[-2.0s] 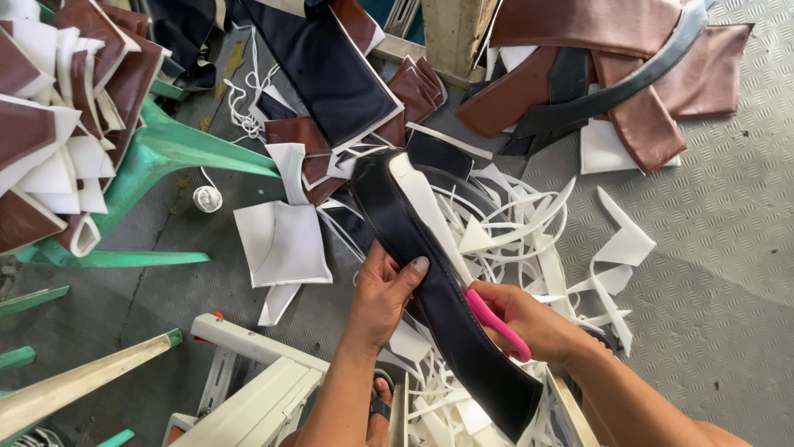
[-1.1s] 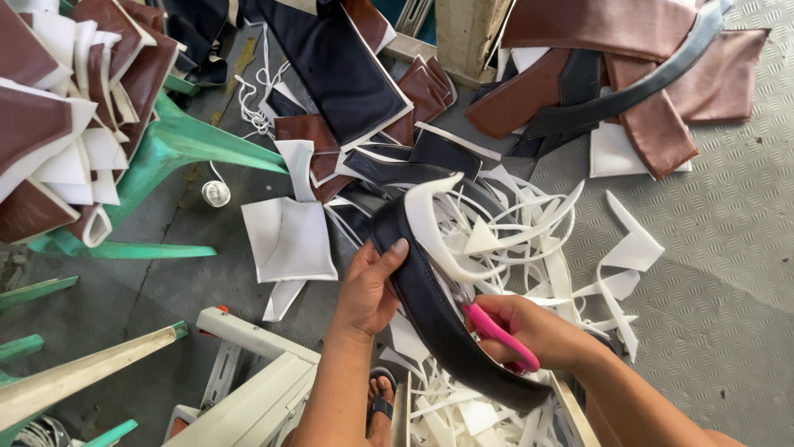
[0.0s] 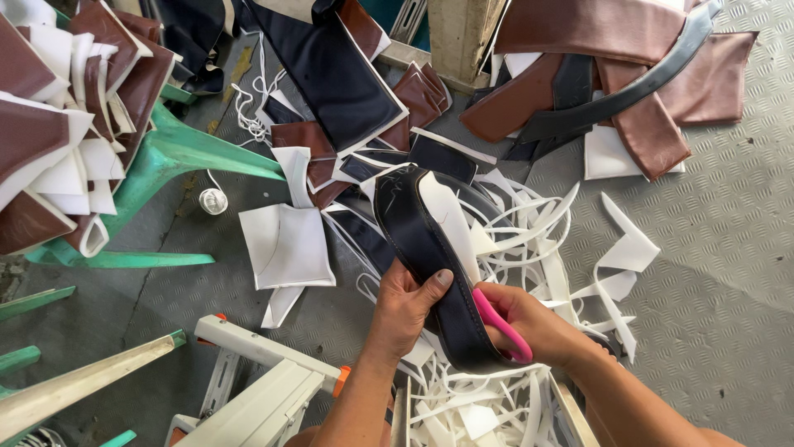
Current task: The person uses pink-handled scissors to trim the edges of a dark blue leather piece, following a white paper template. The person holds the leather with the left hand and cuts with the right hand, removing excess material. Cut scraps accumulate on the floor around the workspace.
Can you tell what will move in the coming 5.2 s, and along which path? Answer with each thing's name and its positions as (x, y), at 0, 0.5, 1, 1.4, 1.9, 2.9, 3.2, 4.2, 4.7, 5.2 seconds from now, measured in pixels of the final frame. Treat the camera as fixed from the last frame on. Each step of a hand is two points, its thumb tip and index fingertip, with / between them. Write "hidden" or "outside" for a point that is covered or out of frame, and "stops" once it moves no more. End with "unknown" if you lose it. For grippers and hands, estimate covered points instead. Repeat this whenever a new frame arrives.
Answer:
long curved dark blue leather strip: (432, 261) (422, 249) (424, 249) (430, 248) (418, 254) (412, 271) (432, 278) (439, 280) (410, 257) (415, 260)
left hand: (448, 274)/(444, 245) (425, 259)/(421, 230) (435, 264)/(432, 236) (449, 273)/(447, 243) (415, 255)/(418, 242) (375, 242)/(385, 227) (413, 258)/(403, 235) (426, 262)/(419, 242) (411, 261)/(412, 240) (418, 265)/(418, 244)
right hand: (464, 329)/(456, 317) (463, 338)/(451, 321) (461, 328)/(450, 317) (463, 319)/(453, 308) (460, 336)/(450, 323) (465, 347)/(459, 337) (457, 336)/(456, 329) (463, 325)/(454, 316) (475, 358)/(461, 330) (473, 346)/(462, 325)

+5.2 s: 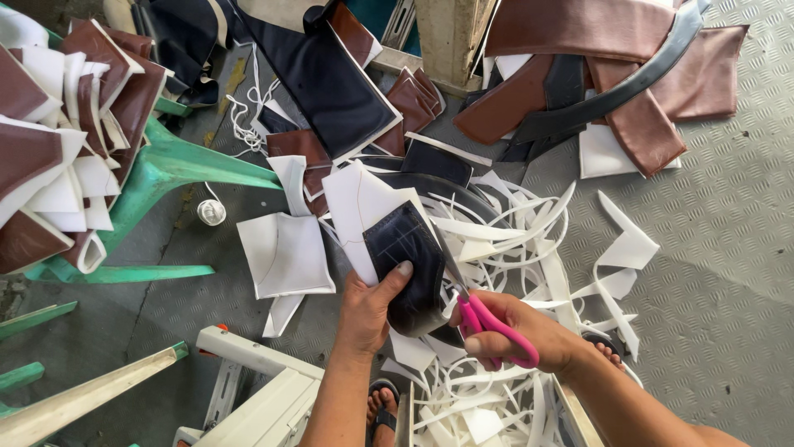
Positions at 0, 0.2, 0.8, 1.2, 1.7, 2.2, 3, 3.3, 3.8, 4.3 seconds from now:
pink-handled scissors: (468, 300) (467, 299) (468, 298) (469, 297) (471, 292) (473, 294) (491, 270) (546, 247) (514, 253) (449, 308)
long curved dark blue leather strip: (404, 263) (406, 263) (412, 265) (416, 268) (422, 273) (425, 274) (430, 297) (473, 275) (398, 244) (361, 241)
left hand: (408, 268)/(407, 247) (410, 269)/(409, 248) (414, 271)/(415, 252) (419, 273)/(423, 258) (426, 278)/(428, 261) (426, 280)/(429, 263) (427, 316)/(436, 285) (442, 273)/(422, 264) (397, 254)/(398, 236) (381, 250)/(377, 237)
right hand: (464, 347)/(454, 326) (463, 346)/(457, 328) (464, 342)/(456, 325) (466, 342)/(455, 324) (476, 336)/(458, 324) (462, 331)/(462, 321) (480, 309)/(474, 292) (500, 258)/(507, 233) (481, 274)/(483, 260) (443, 356)/(439, 329)

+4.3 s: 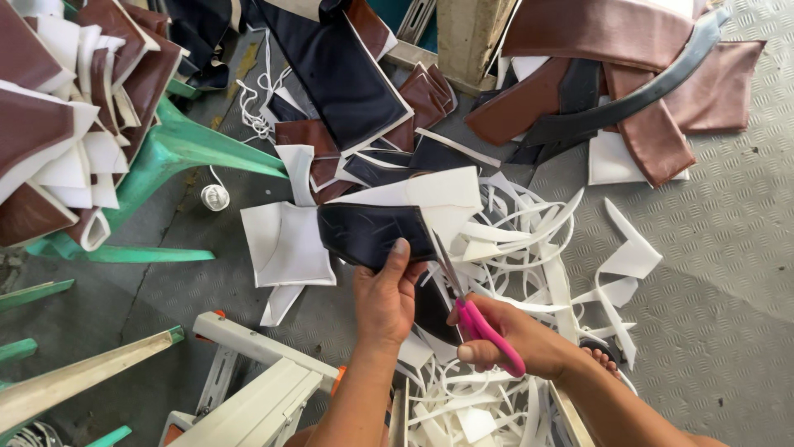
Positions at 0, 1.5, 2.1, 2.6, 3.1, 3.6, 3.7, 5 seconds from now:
pink-handled scissors: (464, 305) (482, 286) (475, 309) (474, 306) (476, 308) (479, 304) (486, 309) (485, 323)
long curved dark blue leather strip: (378, 233) (414, 249) (388, 241) (397, 246) (402, 244) (410, 248) (423, 257) (416, 277)
left hand: (399, 243)/(395, 230) (446, 265)/(453, 263) (402, 262)/(399, 241) (409, 277)/(411, 255) (403, 248)/(400, 227) (418, 263)/(412, 235) (431, 270)/(426, 242) (404, 254)/(403, 225)
right hand: (457, 353)/(451, 326) (468, 321)/(459, 300) (475, 356)/(463, 334) (469, 351)/(469, 335) (468, 351)/(470, 333) (472, 347)/(473, 332) (476, 345)/(469, 327) (480, 364)/(474, 346)

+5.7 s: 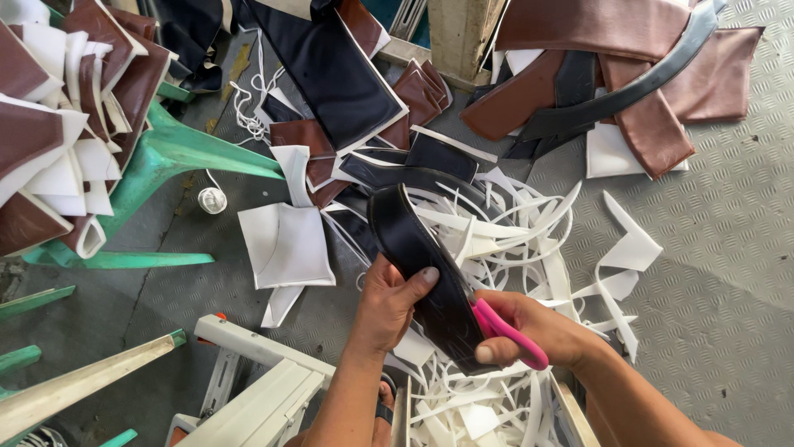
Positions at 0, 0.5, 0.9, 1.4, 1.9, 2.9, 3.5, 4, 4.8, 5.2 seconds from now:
pink-handled scissors: (484, 314) (481, 318) (484, 317) (482, 324) (483, 316) (500, 286) (466, 313) (474, 306) (477, 301) (484, 287)
long curved dark blue leather strip: (424, 273) (428, 284) (427, 272) (429, 293) (429, 272) (379, 238) (406, 248) (427, 249) (431, 253) (441, 252)
left hand: (432, 271)/(424, 238) (413, 260)/(415, 231) (426, 267)/(421, 241) (401, 255)/(402, 226) (430, 270)/(421, 236) (380, 245)/(409, 255) (415, 254)/(362, 217) (436, 265)/(417, 224) (443, 270)/(423, 231) (456, 282)/(439, 243)
right hand: (477, 355)/(459, 328) (474, 360)/(460, 338) (477, 359)/(455, 326) (467, 366)/(465, 346) (463, 355)/(461, 336) (484, 319)/(480, 307) (458, 350)/(445, 331) (452, 343)/(455, 314) (461, 334)/(456, 319) (467, 317)/(470, 309)

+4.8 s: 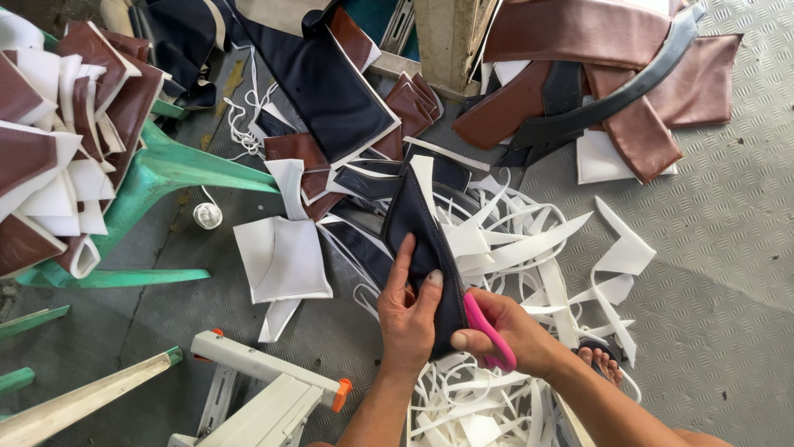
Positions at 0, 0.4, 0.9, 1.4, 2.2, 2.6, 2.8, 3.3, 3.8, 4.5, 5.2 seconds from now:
pink-handled scissors: (471, 305) (478, 291) (484, 283) (490, 277) (509, 265) outside outside (783, 340) (664, 298) (516, 338) (505, 335)
long curved dark blue leather strip: (424, 258) (435, 257) (446, 264) (452, 272) (467, 289) (622, 306) (733, 172) (636, 93) stops
wide tapered dark blue leather piece: (362, 255) (362, 255) (362, 255) (362, 255) (362, 255) (362, 255) (362, 255) (410, 263) (440, 290) (316, 251) (320, 246)
left hand: (438, 276)/(417, 238) (451, 288)/(433, 249) (457, 302)/(448, 261) (459, 310)/(455, 268) (453, 322)/(452, 283) (602, 327)/(608, 314) (703, 172)/(706, 160) (426, 272)/(394, 281) (431, 281)/(438, 272) (306, 252)/(296, 227) (309, 252)/(299, 230)
right hand: (456, 339)/(452, 325) (462, 322)/(465, 314) (469, 315)/(472, 308) (479, 306)/(473, 295) (492, 296)/(492, 291) outside/(791, 229) outside outside (632, 322)/(630, 306) (540, 395)/(503, 358) (511, 383)/(500, 353)

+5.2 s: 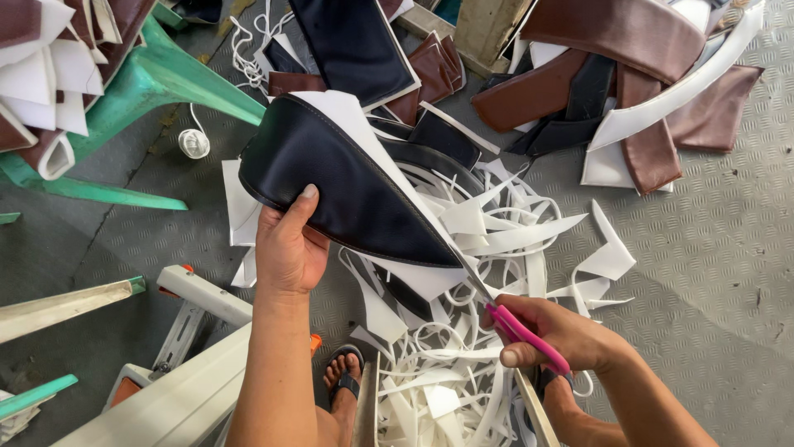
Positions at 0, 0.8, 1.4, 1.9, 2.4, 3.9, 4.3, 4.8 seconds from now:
pink-handled scissors: (499, 313) (494, 315) (496, 312) (502, 312) (502, 314) (505, 303) (511, 299) (510, 317)
wide tapered dark blue leather piece: (337, 184) (345, 185) (368, 186) (398, 204) (411, 210) (466, 243) (478, 253) (473, 265)
left hand: (314, 192)/(306, 166) (331, 201)/(323, 169) (349, 209)/(344, 178) (368, 218)/(366, 189) (379, 222)/(376, 192) (423, 254)/(426, 221) (436, 269)/(442, 235) (395, 227)/(410, 212)
right hand: (501, 359)/(486, 329) (512, 363)/(492, 344) (508, 358)/(486, 337) (505, 357)/(487, 336) (496, 348)/(481, 331) (497, 334)/(477, 316) (496, 327)/(469, 295) (485, 363)/(459, 312)

